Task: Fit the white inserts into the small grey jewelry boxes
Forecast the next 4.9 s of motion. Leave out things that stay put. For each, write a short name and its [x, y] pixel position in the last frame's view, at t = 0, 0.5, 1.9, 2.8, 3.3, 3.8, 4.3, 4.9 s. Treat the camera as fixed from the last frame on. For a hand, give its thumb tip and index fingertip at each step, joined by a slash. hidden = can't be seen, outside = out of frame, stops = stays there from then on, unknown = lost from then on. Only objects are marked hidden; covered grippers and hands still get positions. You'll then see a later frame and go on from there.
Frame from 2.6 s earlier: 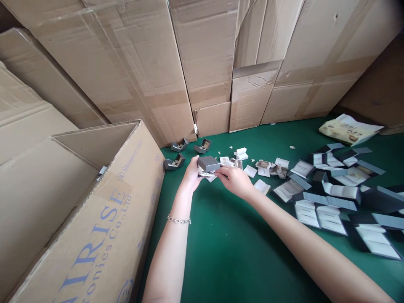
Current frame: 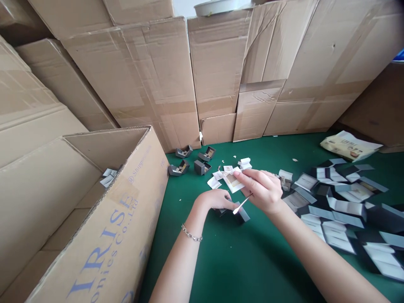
small grey jewelry box: [231, 211] [232, 214] [232, 214] [230, 179] [223, 173] [224, 174] [220, 171] [225, 172]
white box insert: [233, 179] [232, 176] [226, 168] [259, 168] stops
thin metal prying tool: [242, 204] [235, 191] [242, 157] [261, 149] [241, 179] [231, 182] [224, 181] [229, 179]
left hand: [241, 212]/[230, 207] [222, 166]/[225, 178] [230, 166]/[229, 167] [231, 173]/[234, 174] [224, 165]/[220, 158] [223, 164]/[221, 160] [217, 161]/[217, 159] [222, 164]/[221, 164]
right hand: [241, 177]/[236, 173] [242, 173]/[233, 170] [230, 173]/[231, 178] [269, 157]/[263, 159] [246, 182]/[239, 181] [241, 187]/[243, 196] [236, 186]/[236, 193] [236, 182]/[236, 190]

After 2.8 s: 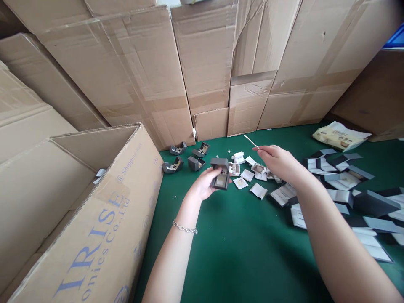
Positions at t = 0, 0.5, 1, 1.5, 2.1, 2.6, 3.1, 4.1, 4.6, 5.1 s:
small grey jewelry box: [220, 173] [212, 168] [214, 169] [209, 166] [215, 167] [211, 166] [206, 163] [214, 169] [191, 158] [223, 176]
thin metal prying tool: [252, 142] [231, 173] [222, 177] [216, 176] [221, 174] [211, 177] [209, 176] [223, 156] [264, 150] [274, 160]
left hand: [223, 168]/[226, 169] [214, 160]/[211, 153] [213, 159]/[212, 155] [207, 156]/[208, 154] [213, 159]/[213, 160] [203, 159]/[208, 151] [193, 154]/[201, 154] [219, 172]/[216, 159] [185, 156]/[192, 154] [221, 169]/[226, 164]
right hand: [260, 151]/[254, 153] [237, 176]/[230, 176] [232, 181]/[234, 190] [227, 180]/[227, 187] [227, 177]/[228, 184] [225, 183]/[215, 179] [222, 182]/[211, 176] [225, 163]/[228, 163] [265, 164]/[265, 160] [263, 169]/[274, 168]

